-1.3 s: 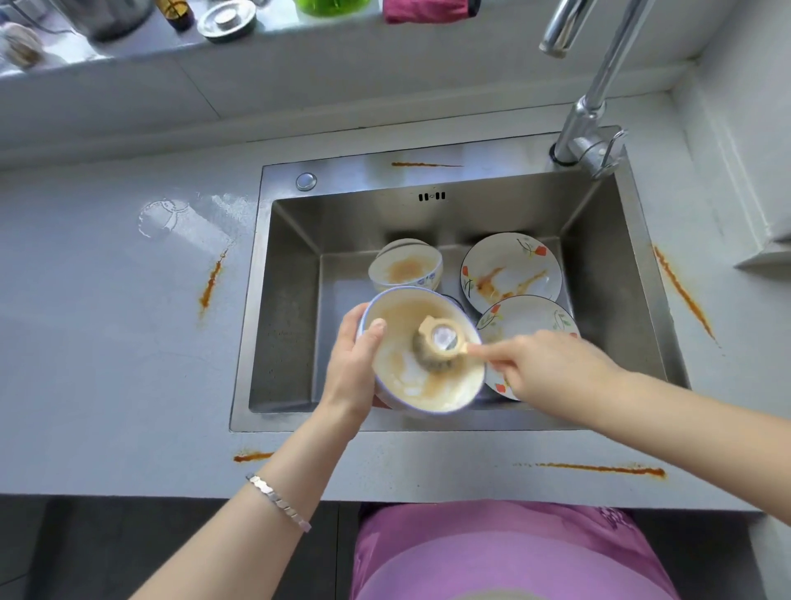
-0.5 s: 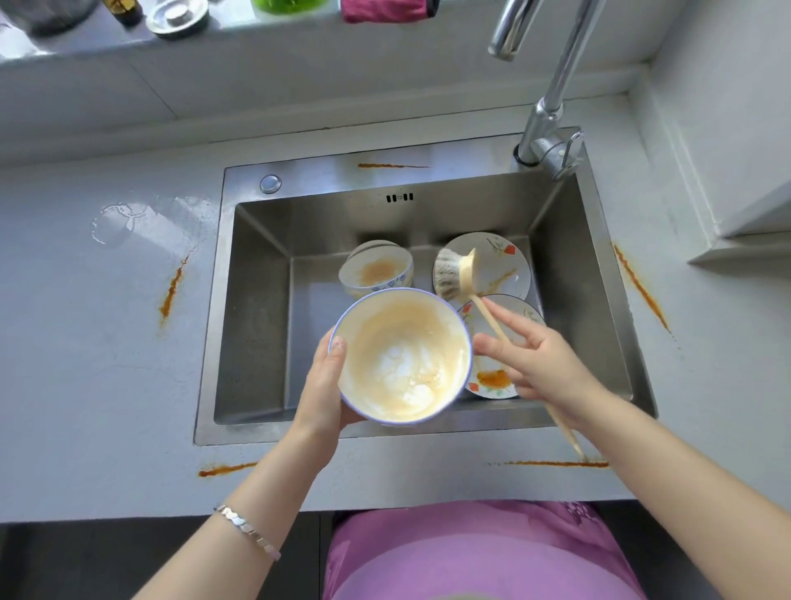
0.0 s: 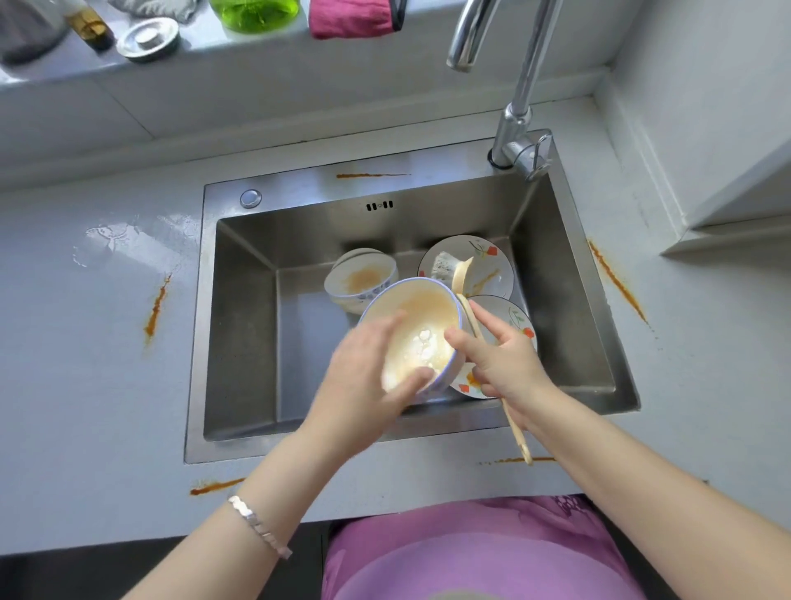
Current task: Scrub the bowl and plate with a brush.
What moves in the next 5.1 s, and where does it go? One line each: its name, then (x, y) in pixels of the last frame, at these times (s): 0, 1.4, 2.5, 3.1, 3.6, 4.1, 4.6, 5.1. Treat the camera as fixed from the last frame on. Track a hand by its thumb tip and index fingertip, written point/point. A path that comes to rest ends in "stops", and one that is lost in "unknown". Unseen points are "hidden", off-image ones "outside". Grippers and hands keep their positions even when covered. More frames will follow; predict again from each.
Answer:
blue-rimmed white bowl: (414, 336) (376, 337) (325, 277) (324, 268) (347, 284) (354, 363) (340, 340) (330, 307)
long-handled dish brush: (457, 275) (395, 284) (380, 285) (386, 296) (426, 304) (401, 313) (382, 305) (402, 312)
left hand: (431, 362)/(407, 304) (385, 352)/(379, 328) (315, 269)/(315, 259) (318, 269)/(315, 260) (318, 289)/(325, 276) (346, 371)/(348, 361) (341, 347)/(336, 333) (303, 290)/(305, 286)
right hand: (442, 327)/(459, 293) (448, 326)/(414, 296) (418, 344)/(388, 314) (420, 350)/(406, 315) (453, 350)/(435, 325) (450, 343)/(423, 317) (437, 343)/(409, 311) (436, 357)/(417, 329)

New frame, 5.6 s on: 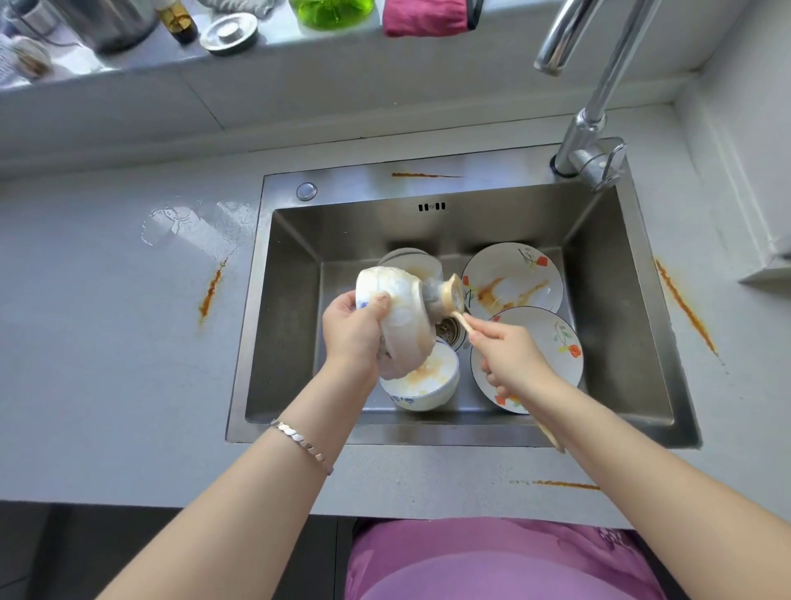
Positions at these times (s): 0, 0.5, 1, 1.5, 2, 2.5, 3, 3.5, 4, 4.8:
blue-rimmed white bowl: (395, 319) (386, 322) (351, 292) (334, 327) stops
long-handled dish brush: (449, 296) (437, 310) (455, 307) (452, 318) (494, 315) (596, 295) (632, 287) (491, 352) (480, 295) (481, 333)
white floral plate: (535, 353) (535, 353) (535, 353) (535, 353) (535, 353) (525, 357) (523, 338) (486, 327) (481, 321) (485, 334)
left hand: (383, 295)/(380, 292) (374, 297)/(376, 296) (357, 311)/(341, 317) (342, 351)/(339, 354) (380, 344)/(378, 330) (489, 335)/(491, 333) (488, 330)/(490, 311) (453, 378)/(439, 285) (447, 373)/(425, 277) (449, 379)/(424, 282)
right hand: (474, 329)/(459, 311) (465, 341)/(449, 320) (482, 337)/(470, 312) (470, 347)/(461, 327) (515, 349)/(507, 331) (619, 333)/(609, 304) (662, 332)/(644, 301) (555, 356)/(504, 341) (538, 317)/(498, 300) (543, 356)/(499, 338)

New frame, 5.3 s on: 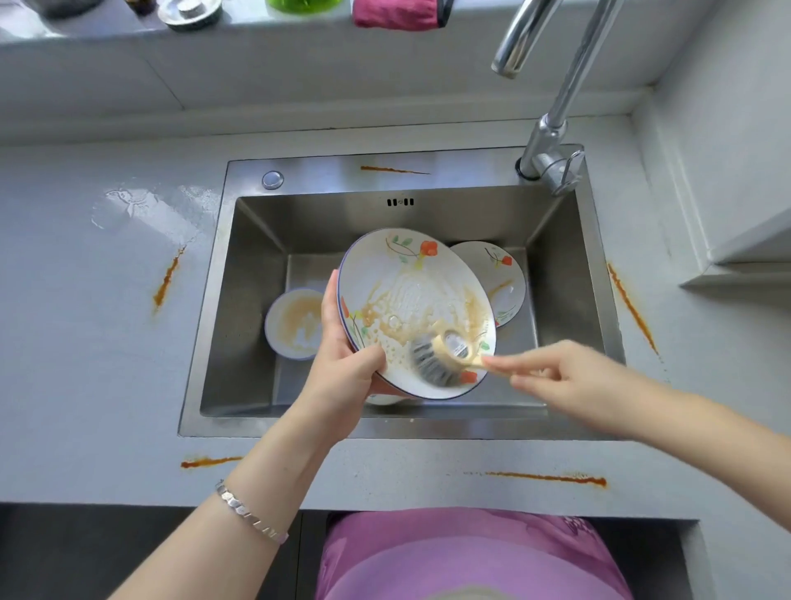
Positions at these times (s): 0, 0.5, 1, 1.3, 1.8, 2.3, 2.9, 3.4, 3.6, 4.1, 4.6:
long-handled dish brush: (447, 353) (431, 347) (400, 330) (400, 314) (439, 268) (452, 319) (406, 337) (365, 353) (424, 354) (477, 279) (513, 269)
white floral plate: (417, 313) (408, 311) (427, 326) (438, 336) (434, 341) (403, 311) (376, 296) (384, 309) (368, 317) (389, 346) (447, 340)
left hand: (377, 357)/(349, 265) (376, 357)/(342, 263) (384, 377)/(375, 273) (391, 379)/(391, 286) (378, 376)/(388, 285) (366, 365)/(346, 265) (317, 294)/(308, 257) (310, 285)/(315, 255) (296, 289)/(303, 258) (315, 324)/(319, 299) (386, 323)/(365, 283)
right hand: (510, 363)/(474, 344) (490, 368)/(452, 351) (457, 362)/(421, 339) (456, 343)/(419, 321) (493, 291)/(455, 266) (498, 340)/(464, 323) (455, 361)/(413, 341) (418, 388)/(384, 375) (474, 371)/(434, 358) (504, 325)/(493, 288) (506, 339)/(495, 313)

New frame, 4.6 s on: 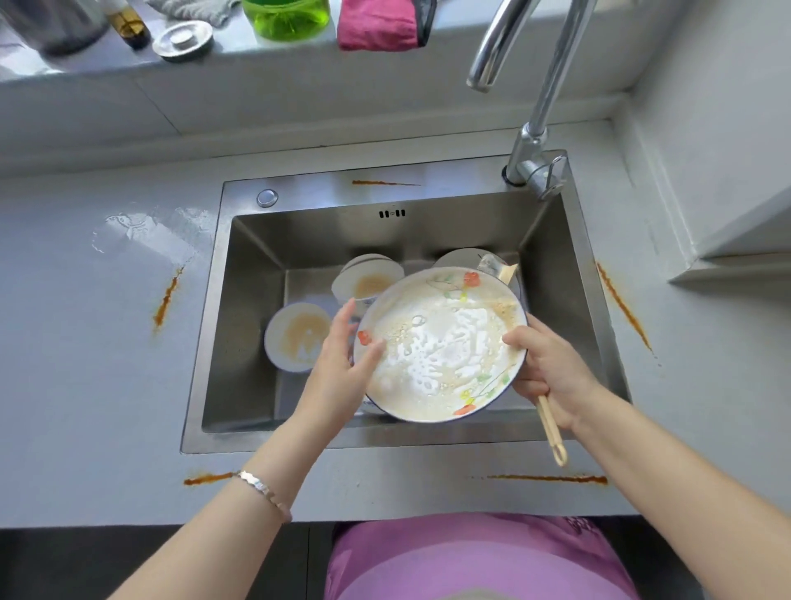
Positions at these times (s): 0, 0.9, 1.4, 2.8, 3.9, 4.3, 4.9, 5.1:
long-handled dish brush: (502, 272) (452, 257) (453, 266) (496, 226) (433, 275) (424, 276) (415, 271) (455, 279)
white floral plate: (440, 344) (408, 327) (397, 339) (433, 329) (375, 345) (371, 341) (377, 346) (372, 341)
left hand: (381, 331)/(359, 293) (409, 330)/(397, 277) (399, 346)/(389, 301) (403, 345)/(369, 309) (379, 350)/(338, 339) (372, 343)/(339, 328) (380, 346)/(349, 332) (368, 337)/(341, 316)
right hand: (498, 341)/(487, 317) (499, 316)/(473, 274) (494, 306)/(465, 271) (488, 329)/(502, 255) (472, 314)/(444, 276) (466, 323)/(440, 285) (465, 318)/(441, 280) (491, 319)/(466, 291)

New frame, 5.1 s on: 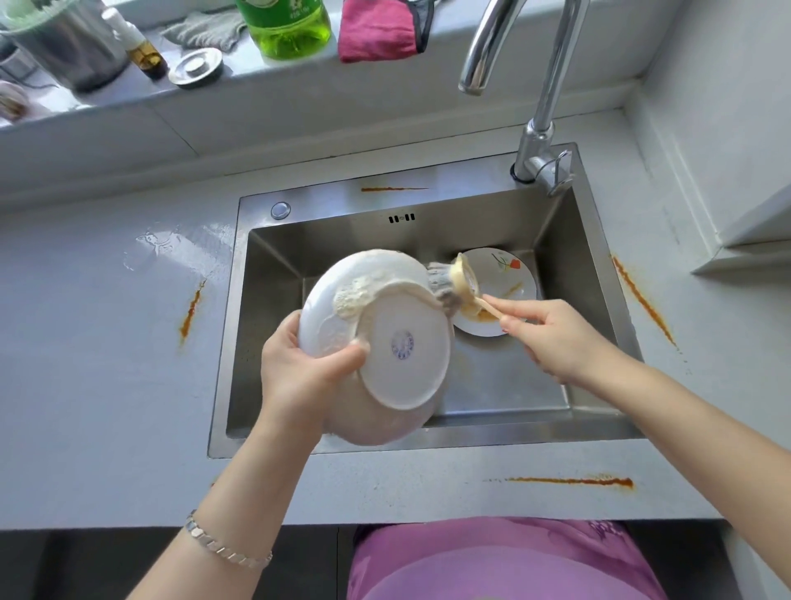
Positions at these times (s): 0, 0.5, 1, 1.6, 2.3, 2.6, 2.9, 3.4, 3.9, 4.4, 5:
long-handled dish brush: (459, 282) (454, 274) (407, 309) (388, 347) (446, 304) (421, 343) (409, 336) (415, 357) (393, 322) (387, 328) (420, 349)
white floral plate: (377, 346) (357, 315) (329, 266) (334, 272) (352, 305) (348, 315) (375, 339) (377, 355) (390, 369) (379, 377) (346, 337)
left hand: (374, 343)/(346, 323) (342, 307)/(315, 289) (330, 265)/(278, 249) (337, 274)/(265, 245) (349, 294)/(286, 248) (349, 306)/(296, 249) (364, 324)/(320, 273) (360, 343)/(319, 291) (377, 354)/(337, 300) (382, 366)/(348, 304) (336, 330)/(290, 287)
right hand: (496, 321)/(471, 293) (490, 311)/(468, 282) (444, 363)/(422, 324) (440, 395)/(407, 357) (479, 348)/(455, 314) (475, 384)/(440, 355) (463, 376)/(427, 354) (468, 393)/(432, 366) (444, 363)/(407, 339) (444, 365)/(403, 339) (464, 381)/(436, 355)

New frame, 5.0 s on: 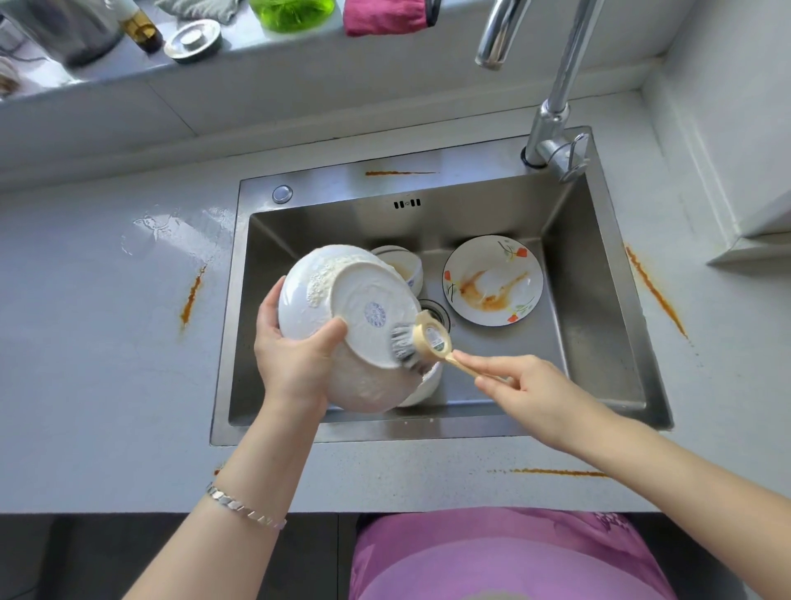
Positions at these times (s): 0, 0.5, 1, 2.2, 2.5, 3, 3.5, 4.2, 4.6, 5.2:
long-handled dish brush: (428, 339) (528, 273) (500, 276) (569, 267) (569, 269) (548, 257) (544, 258) (551, 258) (535, 252) (505, 273)
white floral plate: (355, 328) (407, 321) (456, 339) (468, 361) (486, 358) (496, 361) (501, 368) stops
white floral plate: (492, 281) (492, 281) (492, 281) (492, 281) (492, 281) (492, 281) (490, 276) (499, 271) (462, 257) (453, 281)
left hand: (341, 319)/(293, 274) (400, 346)/(403, 276) (436, 372)/(466, 310) (421, 349)/(433, 340) (441, 340)/(459, 328) (454, 333)/(470, 330) (455, 283)/(456, 281) (464, 286)/(474, 265) (437, 268)/(448, 229) (425, 309)/(415, 256)
right hand: (473, 373)/(443, 345) (535, 309)/(533, 287) (477, 278)/(476, 314) (568, 311)/(572, 307) (571, 313)/(567, 312) (548, 297)/(544, 295) (547, 295)/(540, 291) (555, 296)/(548, 285) (544, 294)/(540, 277) (543, 287)/(518, 276)

